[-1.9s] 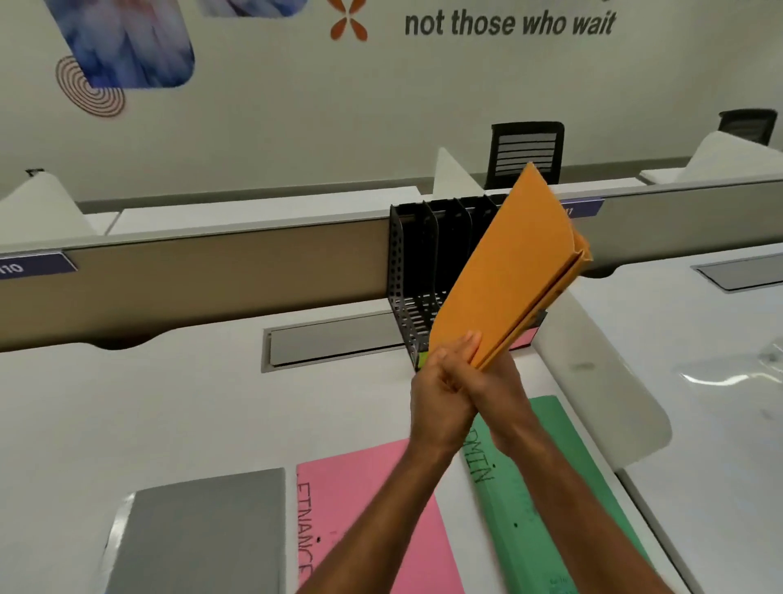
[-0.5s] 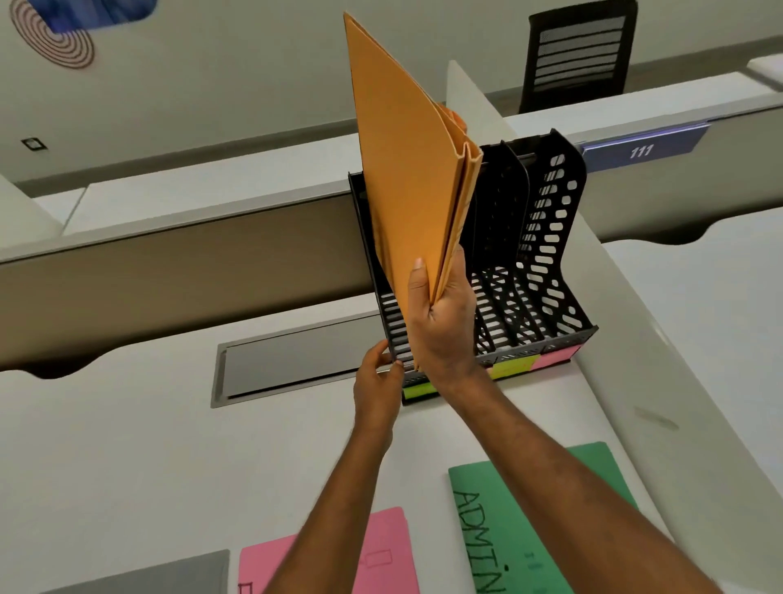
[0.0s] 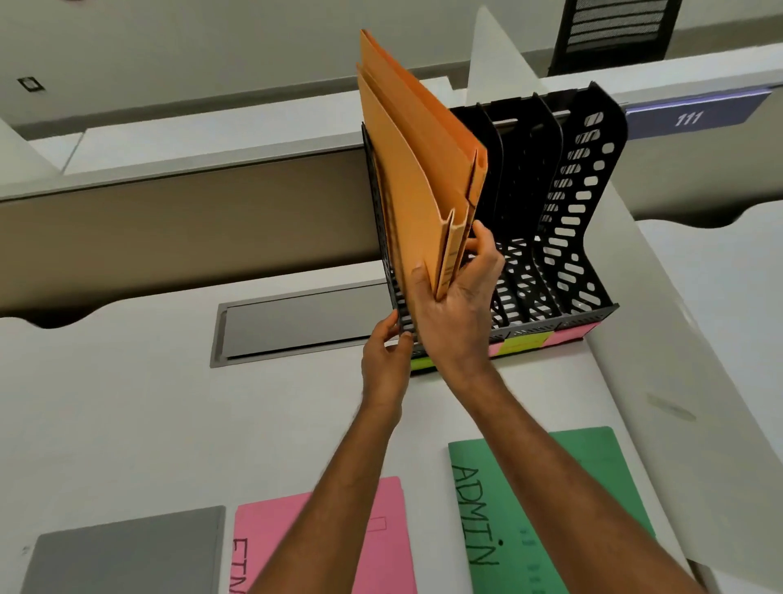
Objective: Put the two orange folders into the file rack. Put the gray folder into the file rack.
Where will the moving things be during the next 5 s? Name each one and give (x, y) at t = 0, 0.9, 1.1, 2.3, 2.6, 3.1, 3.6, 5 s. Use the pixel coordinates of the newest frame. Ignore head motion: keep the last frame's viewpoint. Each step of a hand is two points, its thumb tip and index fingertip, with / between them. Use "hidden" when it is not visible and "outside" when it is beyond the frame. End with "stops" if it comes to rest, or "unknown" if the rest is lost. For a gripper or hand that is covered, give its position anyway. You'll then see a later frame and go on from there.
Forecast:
pair of orange folders: (422, 190) (419, 239) stops
gray SPORTS folder: (125, 558) (125, 558) (125, 558) (125, 558) outside outside (137, 524) (620, 187)
left hand: (410, 328)/(398, 312) (402, 359)/(386, 341) (381, 416)/(372, 392) outside outside outside outside (414, 364)/(417, 342)
right hand: (416, 262)/(475, 227) (408, 343)/(465, 284) (421, 406)/(471, 344) outside outside outside outside (589, 288)/(629, 276)

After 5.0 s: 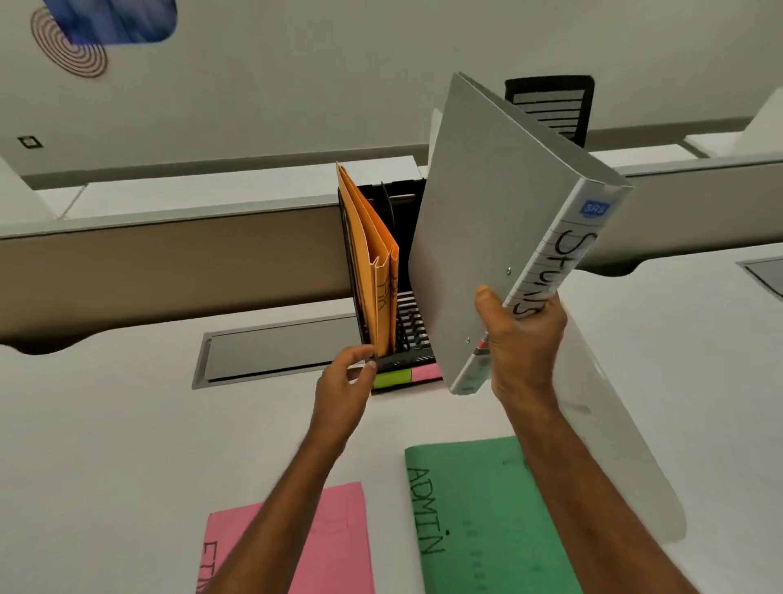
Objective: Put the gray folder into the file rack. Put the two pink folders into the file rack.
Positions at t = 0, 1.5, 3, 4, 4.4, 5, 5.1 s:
gray SPORTS folder: (502, 233) (427, 267) stops
pair of pink FINANCE folders: (291, 549) (291, 549) (291, 549) outside (437, 443) (611, 362) (621, 336)
left hand: (371, 363)/(375, 347) (372, 343)/(362, 328) outside outside outside (535, 581)/(525, 488) (542, 535)/(523, 457)
right hand: (480, 293)/(500, 284) (412, 318)/(438, 310) outside outside outside/(331, 591) (562, 507)/(587, 499) (578, 467)/(608, 453)

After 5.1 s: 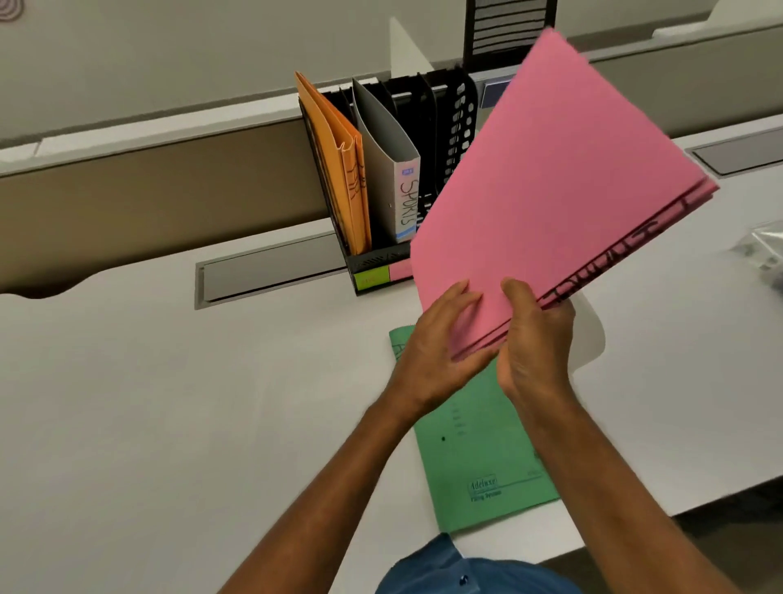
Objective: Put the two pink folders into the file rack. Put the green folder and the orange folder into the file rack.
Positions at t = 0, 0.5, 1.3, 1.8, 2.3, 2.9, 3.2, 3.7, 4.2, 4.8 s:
pair of pink FINANCE folders: (553, 194) (518, 70) (442, 111) (431, 137) stops
green ADMIN folder paired with orange folder: (475, 429) (475, 429) (475, 429) (475, 429) (475, 429) (475, 429) (475, 429) (472, 403) (438, 389) (495, 281)
left hand: (486, 338)/(472, 292) (357, 248)/(339, 242) (349, 248)/(354, 233) (348, 248)/(350, 229) (353, 266)/(338, 262) (403, 398)/(386, 389) (422, 431)/(406, 420) (433, 462)/(434, 449) (403, 478)/(400, 453) (450, 446)/(446, 397)
right hand: (507, 278)/(525, 257) (487, 133)/(494, 114) (436, 154)/(443, 142) (422, 187)/(435, 169) (431, 205)/(455, 176) (493, 361)/(514, 325) (520, 437)/(545, 404) (529, 447)/(545, 420) (445, 455)/(449, 443) (459, 359)/(465, 340)

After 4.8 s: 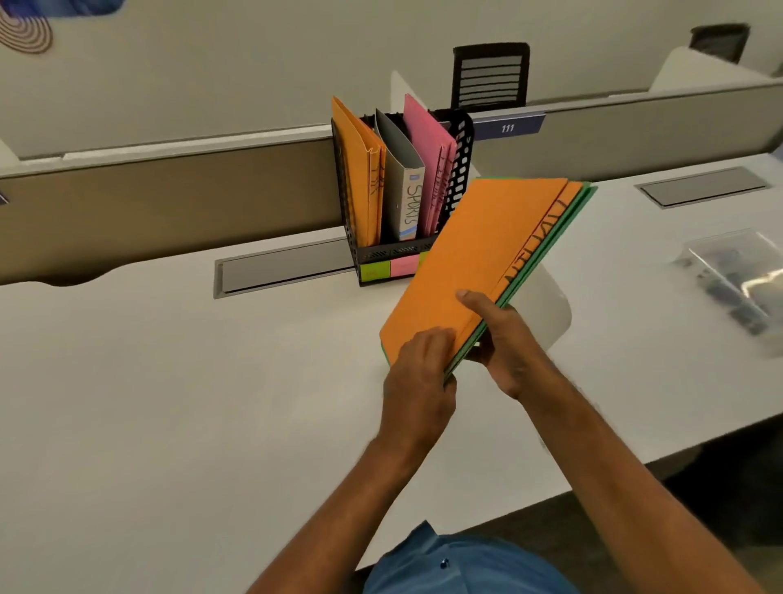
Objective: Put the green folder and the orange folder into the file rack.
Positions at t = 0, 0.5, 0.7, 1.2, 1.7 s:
green ADMIN folder paired with orange folder: (483, 267) (567, 205) (602, 157) (539, 121) (470, 153)
left hand: (453, 374)/(450, 331) (496, 321)/(485, 273) (459, 276)/(448, 251) (367, 238)/(351, 227) (360, 245)/(354, 236)
right hand: (462, 291)/(465, 282) (532, 247)/(559, 240) (542, 212)/(568, 206) (496, 160)/(494, 162) (460, 184)/(460, 190)

